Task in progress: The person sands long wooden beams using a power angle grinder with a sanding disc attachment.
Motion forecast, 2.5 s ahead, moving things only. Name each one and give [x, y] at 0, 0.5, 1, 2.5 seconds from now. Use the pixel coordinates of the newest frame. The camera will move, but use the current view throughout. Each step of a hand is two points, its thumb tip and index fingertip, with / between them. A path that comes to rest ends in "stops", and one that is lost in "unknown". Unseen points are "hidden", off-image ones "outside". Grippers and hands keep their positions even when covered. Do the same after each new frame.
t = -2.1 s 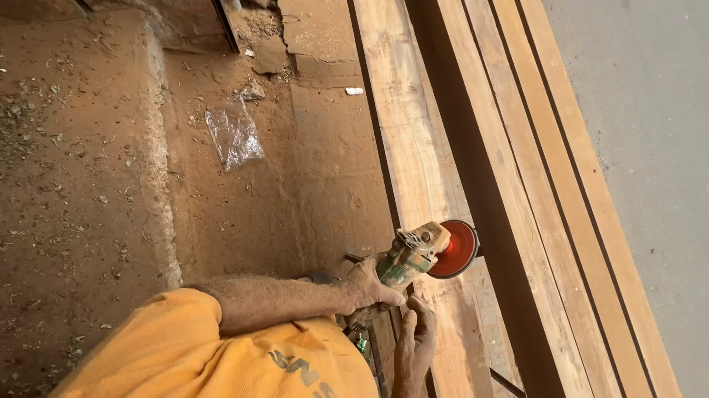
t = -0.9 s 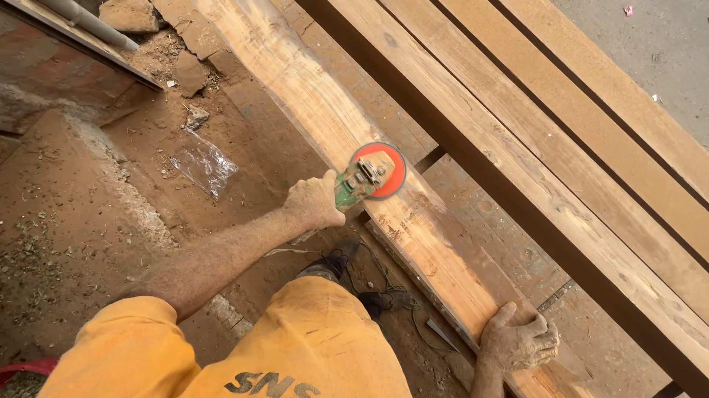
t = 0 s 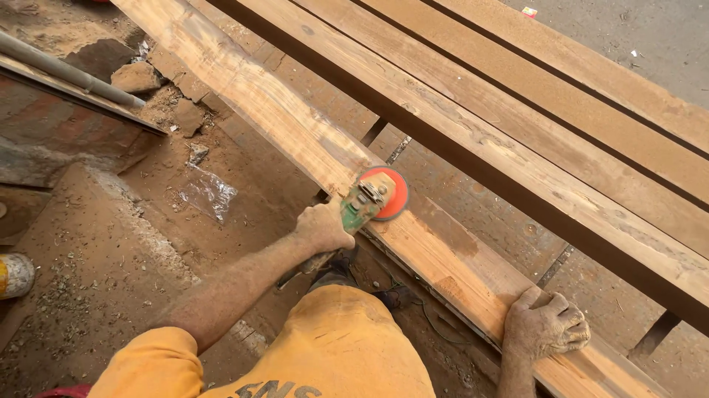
green angle grinder with orange sanding disc: [360, 206] [310, 177] [352, 209] [342, 207]
left hand: [346, 242]/[331, 208] [322, 212]/[300, 187] [349, 249]/[330, 218] [342, 245]/[321, 216]
right hand: [534, 291]/[549, 304] [528, 297]/[541, 312] [523, 294]/[538, 307] [517, 303]/[528, 314]

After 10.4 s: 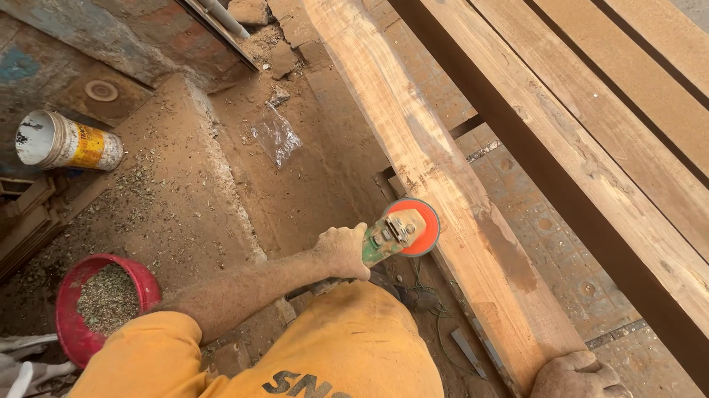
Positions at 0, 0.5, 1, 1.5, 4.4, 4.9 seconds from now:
green angle grinder with orange sanding disc: [384, 238] [383, 234] [384, 230] [405, 244] [421, 220] [392, 147]
left hand: [358, 271]/[351, 233] [359, 270]/[353, 235] [363, 263]/[355, 228] [378, 273]/[374, 237] [397, 251]/[395, 211] [383, 185]/[365, 153]

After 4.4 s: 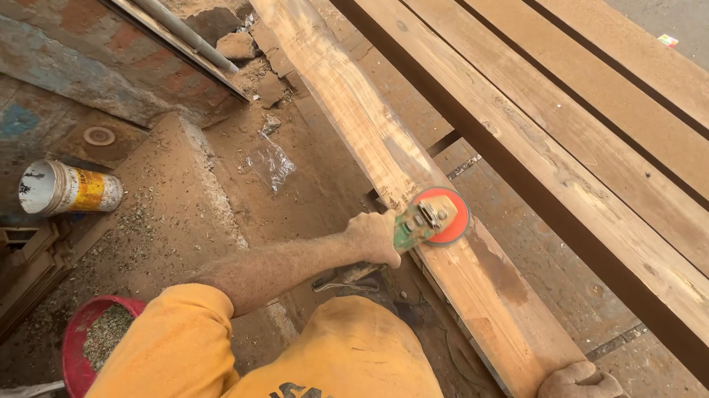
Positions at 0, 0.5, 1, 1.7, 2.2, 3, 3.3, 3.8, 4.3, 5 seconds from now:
green angle grinder with orange sanding disc: [411, 229] [372, 159] [465, 260] [540, 350] [550, 353] [503, 283] [445, 217] [528, 327] [453, 245] [478, 275]
left hand: [390, 264]/[383, 223] [368, 199]/[347, 168] [442, 302]/[433, 256] [497, 386]/[501, 331] [441, 236]/[440, 229] [389, 89]/[380, 84] [379, 99]/[371, 95] [376, 98]/[368, 94] [375, 92]/[369, 91] [372, 96]/[364, 96]

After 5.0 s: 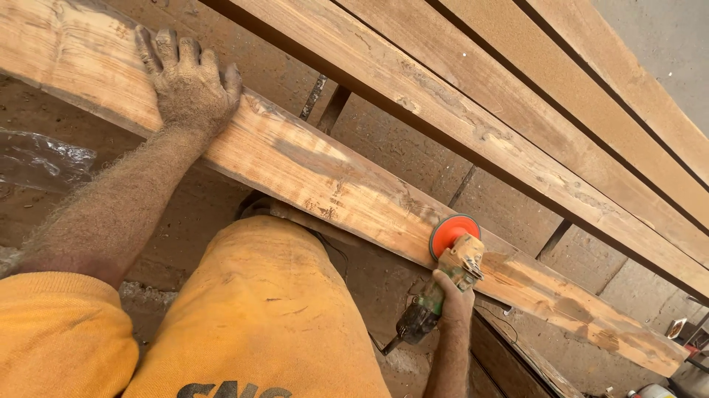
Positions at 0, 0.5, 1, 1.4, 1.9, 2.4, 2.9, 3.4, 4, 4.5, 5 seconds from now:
green angle grinder with orange sanding disc: [448, 276] [437, 269] [418, 264] [387, 255] [429, 277] [447, 274] [419, 263] [416, 257] [432, 256] [391, 241] [413, 255]
right hand: [435, 272]/[445, 268] [421, 272]/[428, 270] [403, 272]/[414, 269] [367, 271]/[387, 261] [415, 280]/[423, 280] [433, 273]/[441, 271] [404, 267]/[419, 265] [400, 263]/[415, 260] [416, 263]/[425, 260] [374, 259]/[392, 250] [396, 264]/[412, 260]

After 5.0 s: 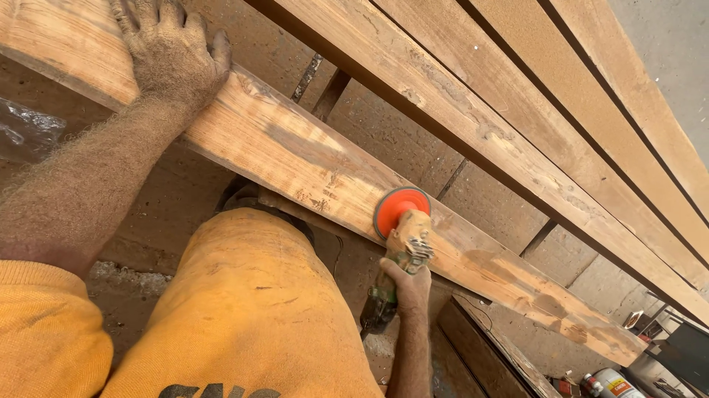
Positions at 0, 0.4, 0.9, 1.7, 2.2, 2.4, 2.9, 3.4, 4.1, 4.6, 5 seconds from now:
green angle grinder with orange sanding disc: [401, 253] [452, 273] [440, 267] [407, 257] [410, 249] [449, 269] [410, 237] [432, 271] [440, 268] [451, 296] [376, 271]
left hand: [207, 42]/[181, 21] [204, 40]/[177, 14] [214, 39]/[190, 30] [210, 39]/[188, 25] [209, 34]/[186, 13] [212, 34]/[186, 11] [198, 20]/[181, 11] [198, 20]/[183, 4] [200, 24]/[182, 7] [187, 14]/outside [180, 1]/outside
right hand: [385, 262]/[399, 257] [441, 269]/[442, 274] [425, 266]/[433, 268] [390, 263]/[399, 259] [393, 253]/[405, 248] [439, 266]/[441, 265] [391, 244]/[404, 239] [430, 270]/[434, 267] [428, 266]/[432, 266] [441, 291]/[442, 290] [356, 281]/[375, 272]

